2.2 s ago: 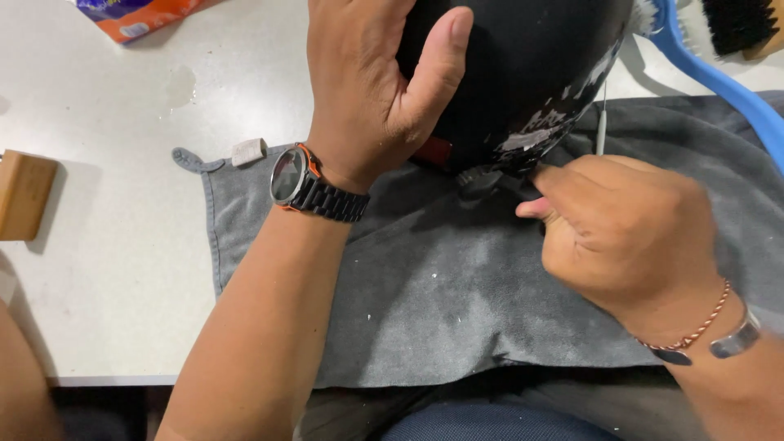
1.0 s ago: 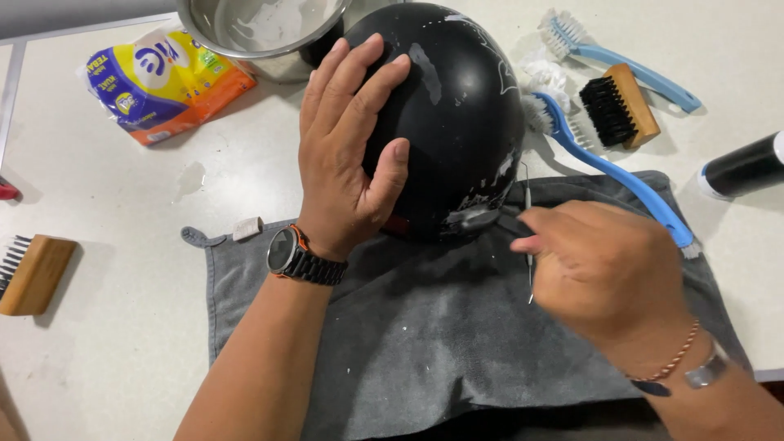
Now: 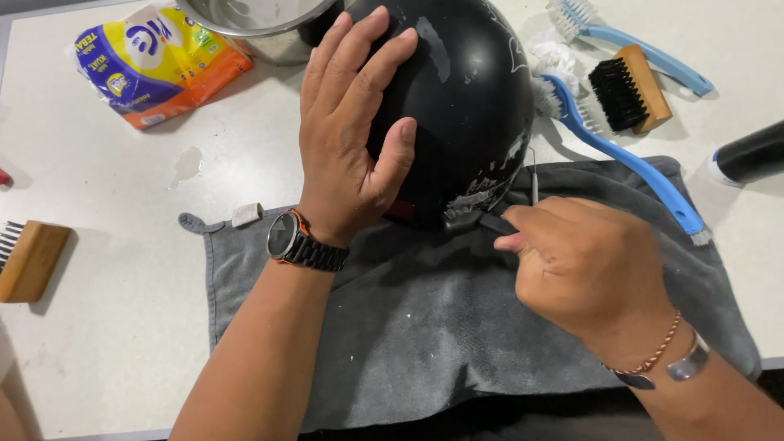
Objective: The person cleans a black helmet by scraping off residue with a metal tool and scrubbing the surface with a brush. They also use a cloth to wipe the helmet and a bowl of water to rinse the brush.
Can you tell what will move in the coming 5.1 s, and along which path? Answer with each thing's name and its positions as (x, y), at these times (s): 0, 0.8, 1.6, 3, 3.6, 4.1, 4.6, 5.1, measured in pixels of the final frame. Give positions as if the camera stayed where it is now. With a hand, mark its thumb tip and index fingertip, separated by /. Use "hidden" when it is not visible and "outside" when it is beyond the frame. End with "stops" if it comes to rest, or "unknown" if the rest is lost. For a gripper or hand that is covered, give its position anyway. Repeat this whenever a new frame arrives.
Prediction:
black helmet: (441, 108) (458, 122) (447, 109) (444, 107) (446, 108) (435, 104) (434, 109) (433, 110)
small black brush: (494, 223) (504, 227) (525, 217) (484, 230) (466, 228) (508, 210) (548, 199) (568, 217)
right hand: (564, 241)/(517, 240) (568, 230)/(544, 262) (585, 226)/(539, 233) (524, 239)/(524, 266) (533, 235)/(513, 258) (583, 219)/(537, 236) (611, 213)/(571, 216) (580, 231)/(582, 219)

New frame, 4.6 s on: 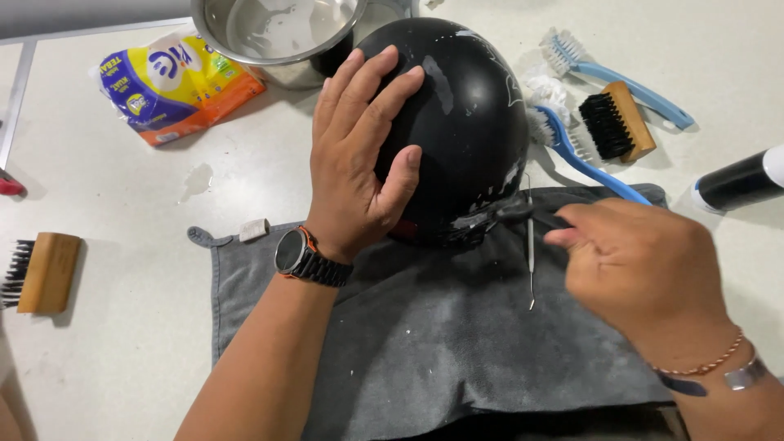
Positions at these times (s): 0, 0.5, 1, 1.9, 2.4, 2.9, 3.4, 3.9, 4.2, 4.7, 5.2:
small black brush: (545, 218) (563, 236) (590, 207) (601, 201) (607, 206) stops
gray towel: (451, 318) (451, 318) (451, 318) (451, 318) (484, 332) (529, 318) (530, 321) (520, 321) (512, 316) (487, 318) (481, 317)
metal pick with white handle: (530, 240) (530, 240) (530, 240) (530, 240) (548, 213) (548, 215) (551, 213) stops
left hand: (416, 144)/(417, 74) (416, 145)/(419, 73) (416, 148)/(420, 77) (289, 278)/(255, 241) (261, 264)/(242, 262) (493, 249)/(535, 211) (481, 264)/(534, 222) (399, 272)/(448, 205) (293, 292)/(282, 211) (223, 301)/(216, 260) (298, 344)/(286, 294)
right hand: (603, 233)/(566, 235) (575, 249)/(577, 238) (615, 241)/(604, 203) (624, 255)/(600, 221) (554, 257)/(544, 236) (540, 256)/(544, 256) (553, 257)/(561, 268) (555, 256)/(544, 258) (557, 256)/(544, 251) stops

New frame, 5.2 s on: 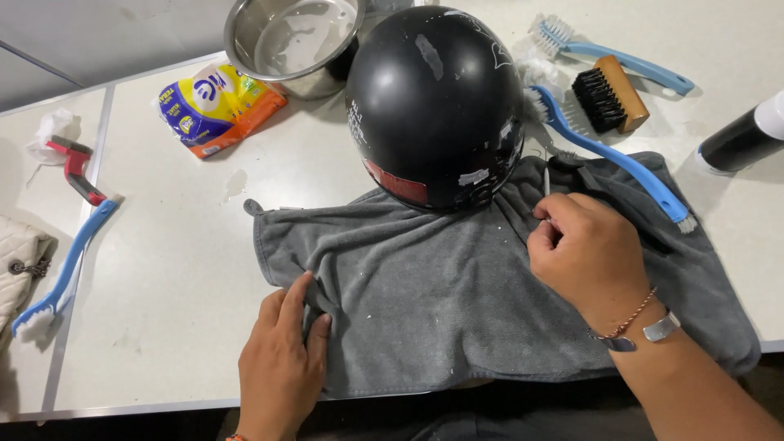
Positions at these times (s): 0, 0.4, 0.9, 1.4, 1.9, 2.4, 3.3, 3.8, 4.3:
metal pick with white handle: (548, 191) (551, 189) (563, 187) (544, 144) (525, 176) (555, 151) (618, 95) (601, 95) (601, 104)
left hand: (318, 318)/(307, 275) (241, 346)/(233, 274) (379, 196)/(337, 152) (368, 160)/(349, 143) (356, 140)/(358, 133) (358, 132)/(366, 130) (372, 157)/(407, 135) (372, 157)/(407, 135) (376, 156)/(415, 139)
right hand: (555, 227)/(543, 225) (559, 225)/(543, 217) (566, 214)/(566, 178) (535, 176)/(532, 175) (527, 163)/(521, 165) (561, 137)/(553, 136) (560, 118)/(574, 110) (534, 113)/(555, 111) (521, 116)/(549, 117)

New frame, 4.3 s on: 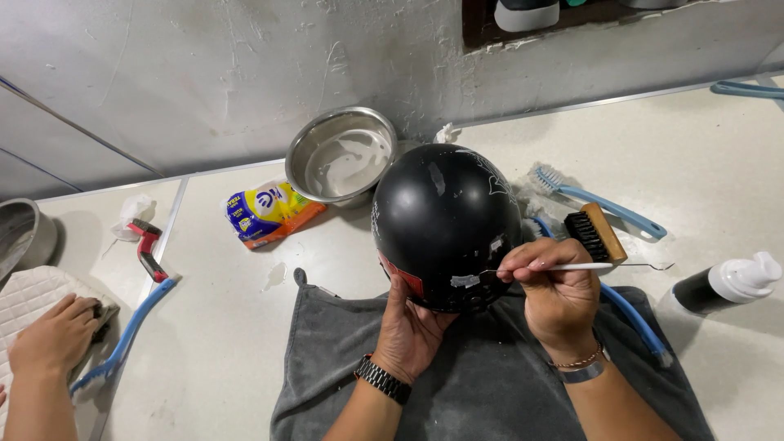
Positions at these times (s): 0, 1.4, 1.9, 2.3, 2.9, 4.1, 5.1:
metal pick with white handle: (575, 267) (574, 255) (577, 253) (579, 261) (578, 265) (578, 268) (569, 282)
right hand: (514, 264)/(535, 271) (518, 257)/(543, 262) (522, 254)/(546, 258) (520, 258)/(542, 264) (517, 259)/(539, 268) (515, 259)/(535, 269) (510, 262)/(526, 277)

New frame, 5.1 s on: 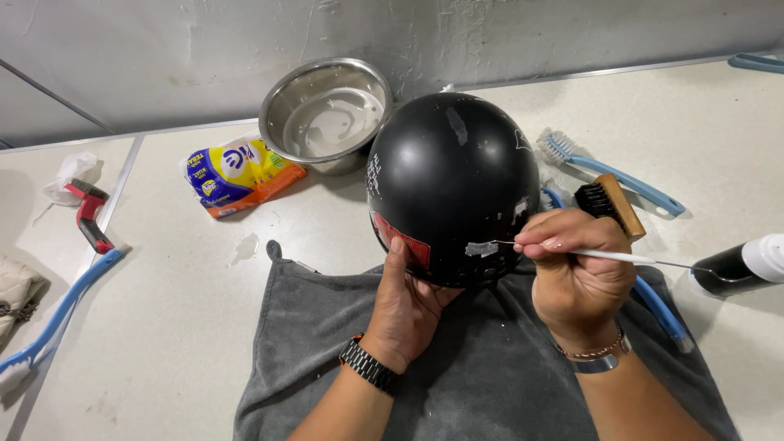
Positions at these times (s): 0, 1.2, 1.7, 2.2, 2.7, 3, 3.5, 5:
black helmet: (453, 189) (463, 188) (464, 192) (466, 195) (467, 199) (469, 204) (471, 216) (469, 196)
metal pick with white handle: (603, 255) (594, 251) (605, 250) (586, 266) (596, 258) (595, 256) (576, 258) (604, 259)
left hand: (399, 240)/(432, 223) (419, 240)/(452, 229) stops
right hand: (528, 232)/(549, 249) (521, 237)/(541, 251) (532, 229)/(552, 246) (523, 240)/(535, 259) (531, 233)/(551, 257) (528, 238)/(558, 253) (512, 245)/(544, 256) (532, 235)/(556, 256)

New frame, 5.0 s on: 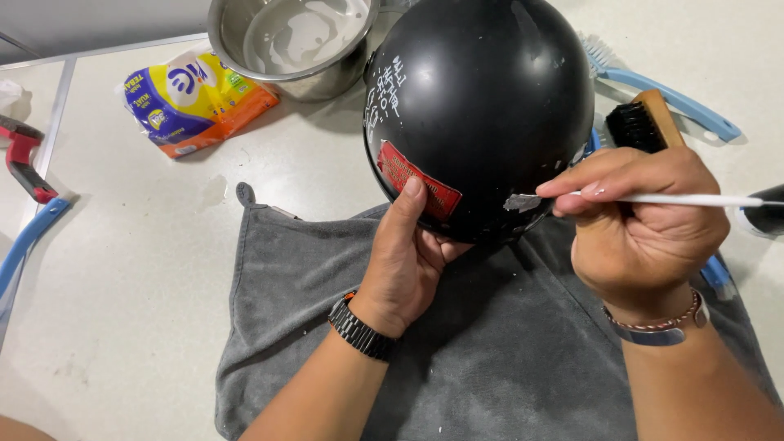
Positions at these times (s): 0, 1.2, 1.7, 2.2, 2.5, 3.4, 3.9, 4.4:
black helmet: (479, 120) (480, 178) (486, 181) (488, 180) (486, 184) (484, 192) (485, 191) (488, 186)
metal pick with white handle: (662, 198) (588, 220) (601, 222) (604, 193) (624, 184) (582, 238) (584, 245) (608, 224)
left hand: (420, 181)/(456, 169) (421, 185)/(460, 185) (425, 189)/(466, 183) (425, 188)/(460, 180) (426, 189)/(463, 185) (425, 192)/(458, 197) (424, 193)/(461, 184) (425, 192)/(463, 184)
right hand: (562, 169)/(594, 196) (512, 207)/(547, 220) (546, 196)/(576, 222) (598, 176)/(617, 193) (613, 180)/(608, 194) (501, 224)/(526, 241) (513, 227)/(525, 250) (593, 197)/(587, 218)

